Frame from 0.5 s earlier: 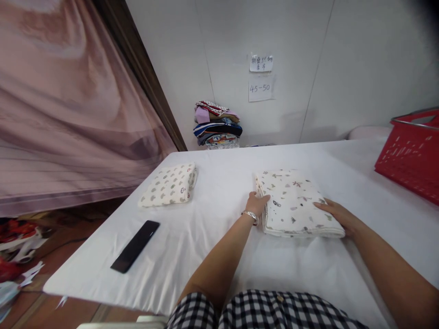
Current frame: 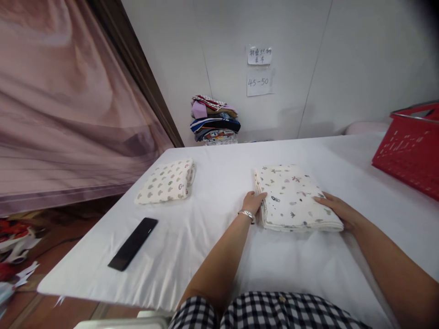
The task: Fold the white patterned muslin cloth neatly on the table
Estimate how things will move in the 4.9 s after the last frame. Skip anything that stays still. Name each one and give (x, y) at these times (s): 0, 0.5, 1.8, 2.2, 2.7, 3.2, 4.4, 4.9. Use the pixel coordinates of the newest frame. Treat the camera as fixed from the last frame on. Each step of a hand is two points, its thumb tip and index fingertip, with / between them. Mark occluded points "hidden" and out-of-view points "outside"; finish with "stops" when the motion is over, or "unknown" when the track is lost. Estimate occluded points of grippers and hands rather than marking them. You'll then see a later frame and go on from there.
white muslin cloth with small mixed prints: (293, 198) (292, 197) (288, 198) (269, 185) (264, 190) (258, 186) stops
right hand: (313, 199)/(309, 192) (311, 199)/(306, 193) (297, 190)/(292, 181) (287, 180)/(288, 171) (290, 194)/(294, 186) (252, 192)/(251, 192) (238, 194)/(244, 193) (243, 192)/(245, 191)

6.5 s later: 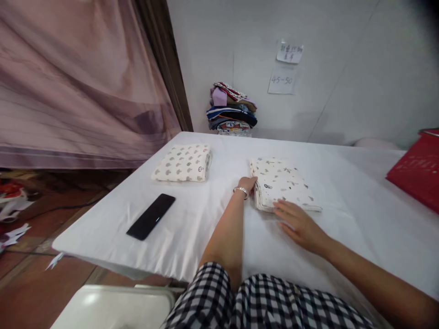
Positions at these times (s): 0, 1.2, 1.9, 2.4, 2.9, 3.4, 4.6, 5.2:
white muslin cloth with small mixed prints: (282, 184) (281, 185) (290, 189) (287, 188) (285, 186) (283, 188) stops
left hand: (258, 178)/(257, 183) (262, 182)/(259, 184) (274, 186)/(268, 187) stops
right hand: (282, 224)/(271, 213) (298, 182)/(302, 177) (289, 162)/(293, 160) (288, 163)/(292, 159) (258, 168)/(255, 163) (264, 163)/(259, 161) (258, 157)/(257, 159) (258, 164)/(254, 161)

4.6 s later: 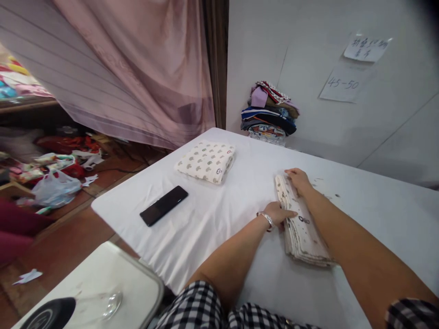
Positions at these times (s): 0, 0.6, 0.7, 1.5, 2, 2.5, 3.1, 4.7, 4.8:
left hand: (297, 215)/(290, 213) (298, 215)/(289, 215) (297, 215)/(289, 215) (298, 216)/(291, 215) (299, 216)/(289, 214) (298, 215)/(288, 214) (296, 215)/(289, 214) (283, 204)/(277, 204) (281, 206)/(275, 205)
right hand: (287, 172)/(284, 173) (284, 180)/(279, 176) (284, 181)/(279, 176) (288, 181)/(279, 176) (287, 179)/(282, 178) (283, 180)/(276, 179) (284, 177)/(281, 173) (342, 244)/(348, 240) (342, 246)/(347, 241)

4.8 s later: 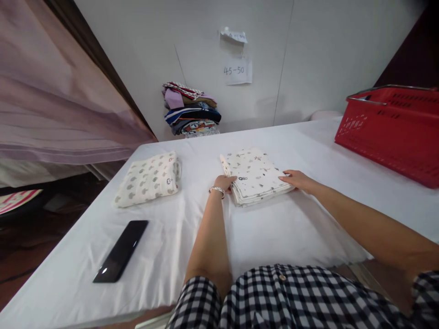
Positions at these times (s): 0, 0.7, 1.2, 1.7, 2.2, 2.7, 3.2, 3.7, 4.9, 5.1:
left hand: (236, 178)/(232, 180) (236, 179)/(233, 181) (237, 180)/(234, 181) (237, 179)/(233, 182) (236, 180)/(233, 182) (238, 179)/(235, 181) (236, 176)/(234, 180) (237, 186)/(236, 191) (241, 197)/(232, 186) (241, 199)/(230, 188)
right hand: (278, 177)/(281, 173) (273, 171)/(272, 164) (254, 173)/(253, 167) (234, 175)/(232, 169) (245, 157)/(245, 155) (245, 161)/(243, 160) (251, 199)/(247, 196) stops

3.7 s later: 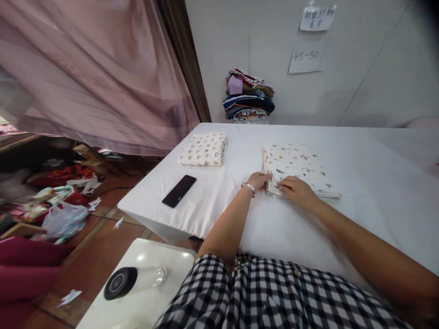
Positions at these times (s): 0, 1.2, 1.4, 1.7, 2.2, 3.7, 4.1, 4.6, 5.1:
left hand: (273, 175)/(270, 180) (275, 185)/(268, 174) (273, 186)/(265, 175) (274, 186)/(265, 175) (272, 186)/(266, 175) (274, 184)/(273, 177) (275, 183)/(271, 177) (272, 184)/(267, 177) (275, 187)/(270, 176)

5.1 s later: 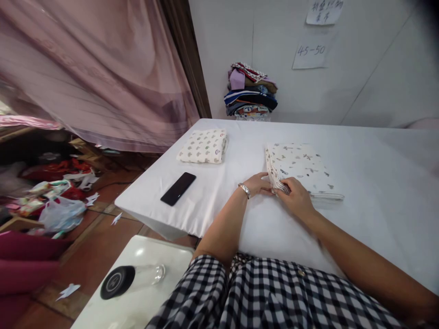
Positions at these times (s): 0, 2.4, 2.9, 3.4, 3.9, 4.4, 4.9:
right hand: (277, 190)/(280, 186) (276, 195)/(278, 188) (291, 182)/(287, 178) (292, 179)/(289, 176) (289, 183)/(287, 184) (288, 186)/(279, 180) (304, 196)/(304, 177)

